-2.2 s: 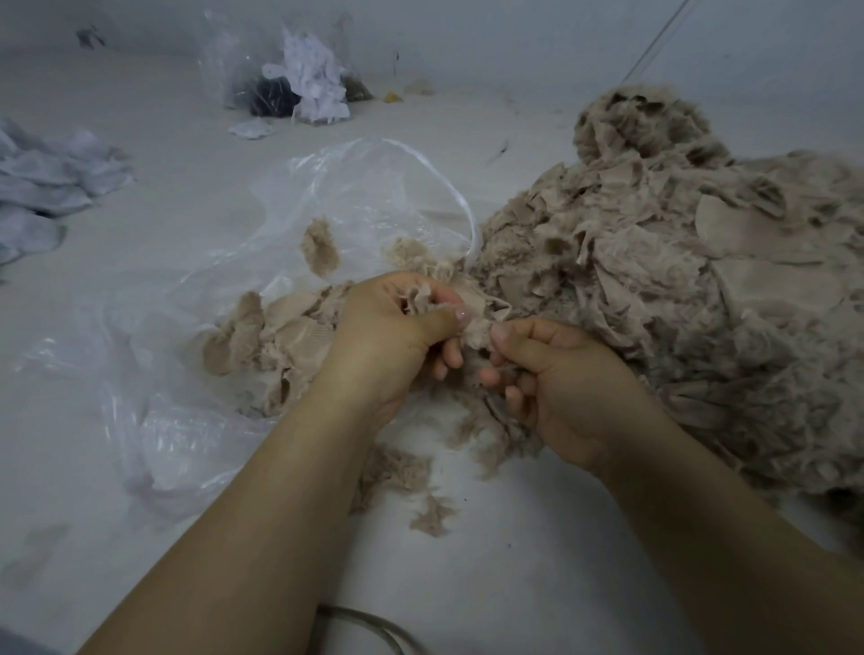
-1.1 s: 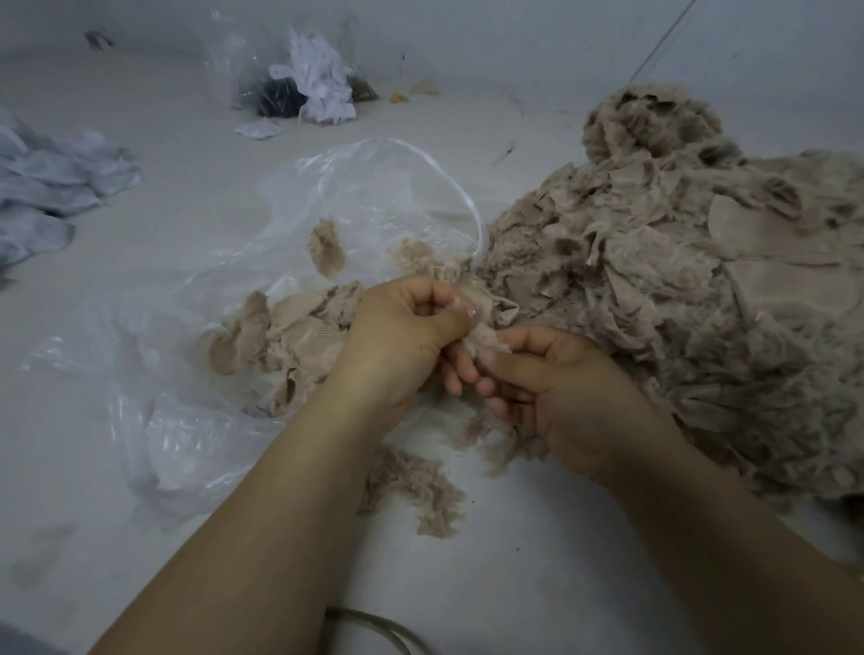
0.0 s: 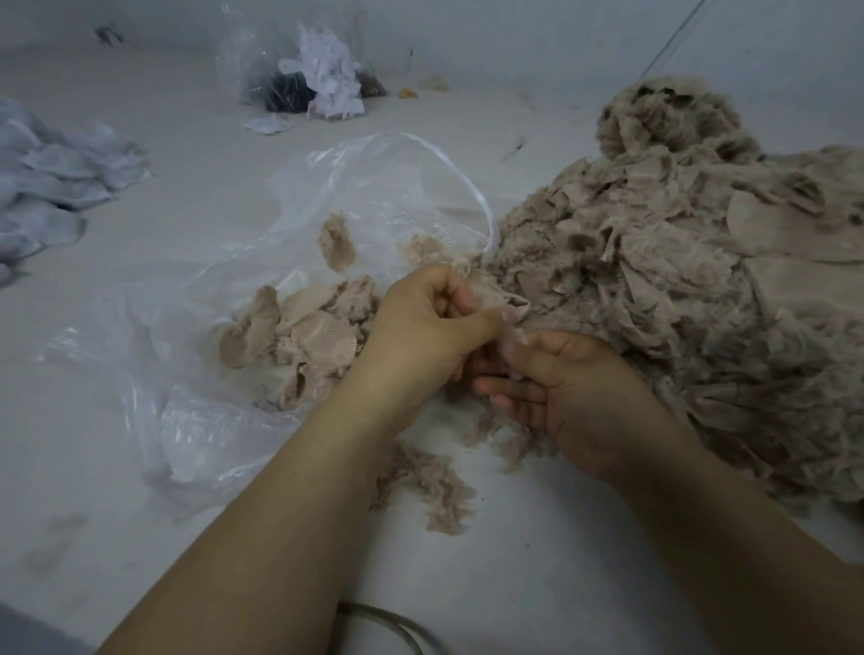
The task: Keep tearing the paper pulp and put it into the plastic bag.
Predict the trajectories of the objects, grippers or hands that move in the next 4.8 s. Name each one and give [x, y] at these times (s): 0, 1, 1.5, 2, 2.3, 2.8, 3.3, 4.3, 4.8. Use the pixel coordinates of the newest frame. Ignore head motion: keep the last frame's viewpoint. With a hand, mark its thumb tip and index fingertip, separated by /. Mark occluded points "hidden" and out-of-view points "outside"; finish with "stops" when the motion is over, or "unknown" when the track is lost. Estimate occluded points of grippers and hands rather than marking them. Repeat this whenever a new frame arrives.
small beige pulp piece: [508, 334] [504, 343] [500, 353] [508, 353] [516, 354] [508, 359] [510, 362] [350, 252] hidden
crumpled beige pulp piece: [497, 297] [497, 297] [497, 297] [497, 297] [497, 297] [497, 297] [497, 297] [479, 297] [484, 295]
left hand: [505, 310]/[473, 314] [472, 309]/[478, 324] [482, 306]/[484, 323] [450, 264]/[443, 313] [520, 346]/[485, 380] [489, 349]/[479, 379] [512, 342]/[468, 373] [423, 316]/[414, 279] [430, 297]/[436, 292]
right hand: [497, 333]/[475, 348] [511, 322]/[483, 345] [488, 347]/[475, 356] [503, 335]/[479, 354] [504, 334]/[486, 351] [508, 330]/[482, 348] [494, 349]/[489, 370] [503, 383]/[477, 372] [488, 375]/[474, 370]

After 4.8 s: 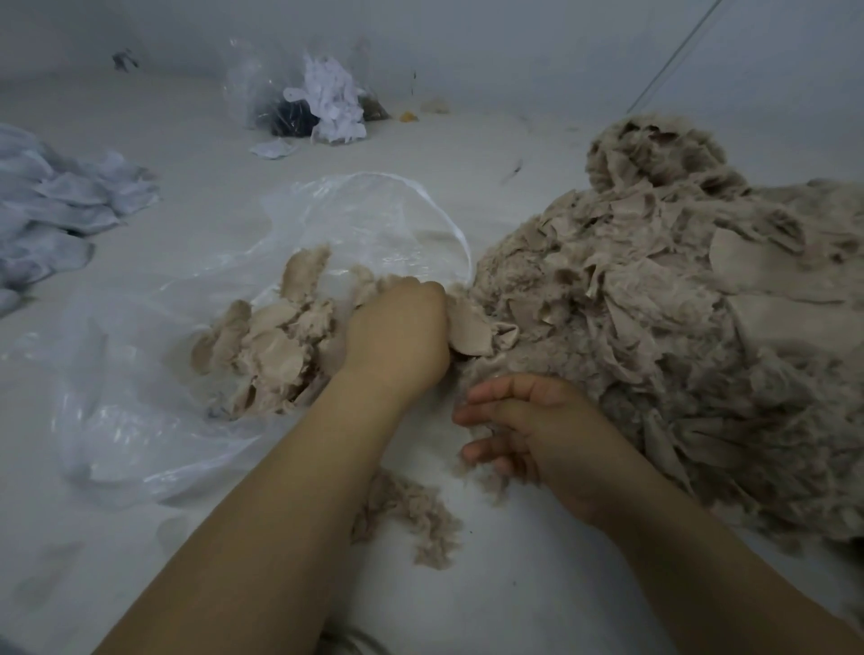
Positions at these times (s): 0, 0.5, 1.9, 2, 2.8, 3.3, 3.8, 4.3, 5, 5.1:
crumpled beige pulp piece: [473, 328] [505, 375] [494, 368] [494, 370] [479, 365] [474, 360] [470, 365] [481, 375] [485, 394] [483, 392]
left hand: [422, 326]/[427, 322] [471, 405]/[490, 405] [504, 354]/[473, 345] [496, 360]/[471, 344] [455, 341]/[455, 333] [454, 349]/[446, 334] [447, 359]/[469, 351] [478, 357]/[459, 376] [492, 361]/[477, 381] [489, 335]/[471, 377]
right hand: [478, 405]/[465, 399] [502, 378]/[490, 406] [487, 387]/[478, 383] [487, 388]/[476, 379] [484, 383]/[483, 400] [478, 389]/[485, 398] [469, 397]/[479, 369] [478, 380]/[490, 406] [487, 368]/[511, 414] [479, 376]/[493, 408]

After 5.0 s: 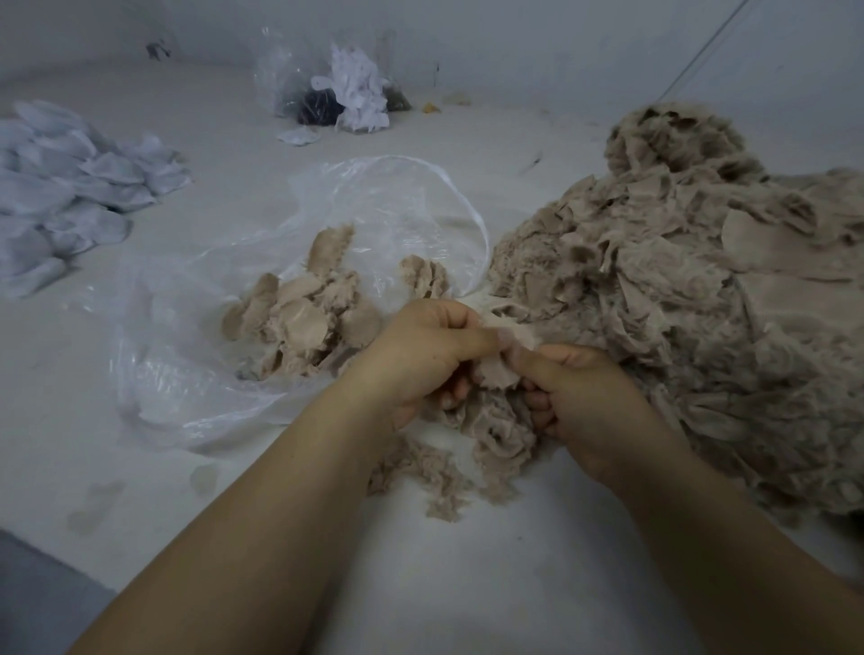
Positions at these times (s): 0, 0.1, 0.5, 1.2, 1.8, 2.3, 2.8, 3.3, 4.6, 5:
crumpled beige pulp piece: [499, 357] [497, 355] [489, 351] [499, 346] [393, 276] stops
flat beige pulp flake: hidden hidden hidden hidden [479, 360] [483, 345] [487, 342] [462, 320] [494, 367] [496, 368]
left hand: [507, 332]/[491, 351] [504, 308]/[486, 347] [455, 308]/[466, 333] [489, 351]/[474, 382] [484, 370]/[463, 363] [464, 306]/[465, 327] [476, 310]/[475, 334] [456, 294]/[461, 318] [479, 410]/[461, 410] [501, 381]/[470, 403]
right hand: [501, 340]/[522, 382] [493, 347]/[506, 378] [496, 347]/[526, 390] [504, 338]/[517, 382] [512, 348]/[494, 368] [501, 350]/[509, 381] [494, 354]/[497, 383] [480, 403]/[479, 390] [510, 346]/[513, 381] [507, 365]/[526, 386]

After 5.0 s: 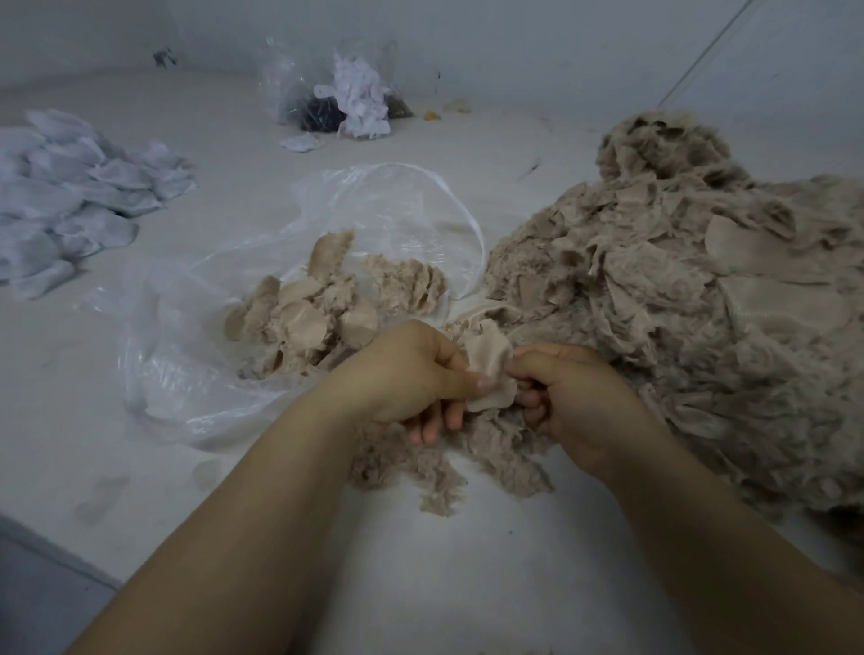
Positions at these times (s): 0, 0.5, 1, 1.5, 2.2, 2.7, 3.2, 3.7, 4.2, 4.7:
flat beige pulp flake: [489, 367] [483, 374] [389, 258] stops
ragged brown pulp clump: [508, 458] [508, 458] [508, 458] [508, 458] [508, 458] [492, 469] [467, 491] hidden hidden hidden
thin beige pulp sheet: hidden hidden hidden hidden hidden hidden hidden [500, 412] [478, 366] [481, 379]
left hand: [494, 380]/[464, 401] [464, 374]/[462, 383] [412, 300]/[418, 309] [488, 372]/[503, 348] [446, 404]/[449, 380] [439, 440]/[451, 425] [471, 383]/[459, 353] [477, 424]/[470, 425] [484, 368]/[468, 380] [483, 353]/[483, 384]
right hand: [500, 365]/[518, 385] [504, 342]/[506, 381] [497, 351]/[488, 372] [510, 352]/[505, 346] [505, 370]/[508, 355] [505, 372]/[507, 362] [505, 371]/[509, 360] [492, 344]/[509, 371] [490, 349]/[494, 378] [485, 352]/[493, 376]

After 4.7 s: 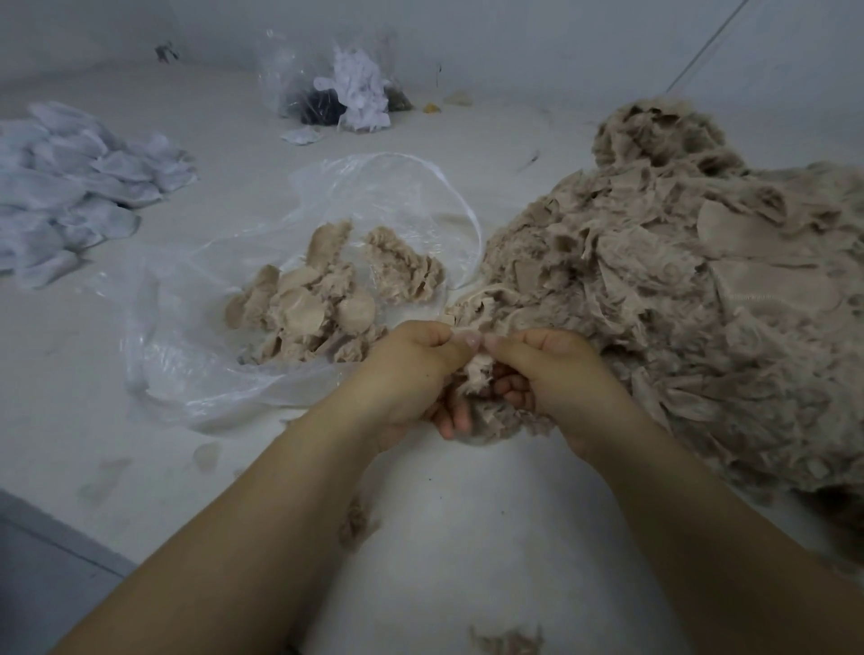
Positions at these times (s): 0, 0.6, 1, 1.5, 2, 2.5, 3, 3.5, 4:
thin beige pulp sheet: [475, 365] [483, 362] [486, 359] [482, 357] [482, 383] [473, 378] [479, 367] [473, 362] [384, 279]
left hand: [477, 339]/[478, 370] [494, 424]/[460, 437] [471, 397]/[453, 416] [499, 379]/[461, 380] [480, 340]/[475, 355] [452, 332]/[451, 354] [492, 395]/[461, 421] [492, 392]/[480, 422] [420, 280]/[408, 274]
right hand: [480, 338]/[488, 362] [489, 354]/[499, 365] [496, 348]/[504, 358] [486, 357]/[497, 366] [484, 370]/[486, 372] [477, 357]/[477, 369] [486, 349]/[484, 365] [476, 349]/[475, 369] [493, 349]/[484, 368]

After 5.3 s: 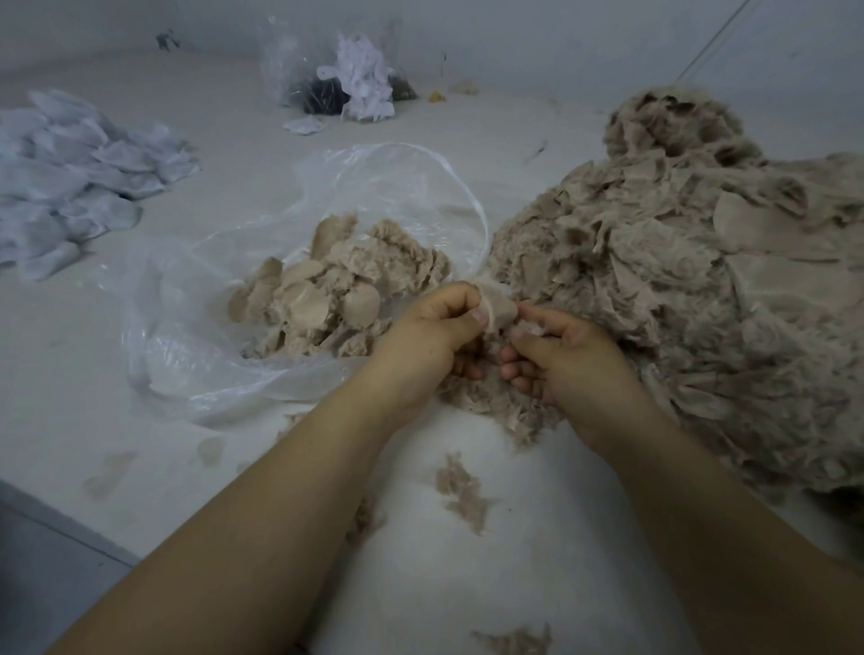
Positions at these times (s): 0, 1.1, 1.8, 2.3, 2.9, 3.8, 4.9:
frayed beige pulp piece: [497, 313] [506, 339] [492, 388] [489, 378] [492, 378] [491, 354] [496, 363]
left hand: [483, 313]/[485, 328] [493, 339]/[509, 344] [519, 303]/[509, 332] [484, 343]/[457, 372] [483, 358]/[461, 388] [452, 465]/[469, 458] [490, 362]/[470, 394]
right hand: [507, 329]/[505, 300] [500, 336]/[519, 365] [483, 362]/[493, 377] [488, 349]/[492, 369] [488, 347]/[488, 364] [498, 330]/[494, 354] [495, 335]/[495, 348]

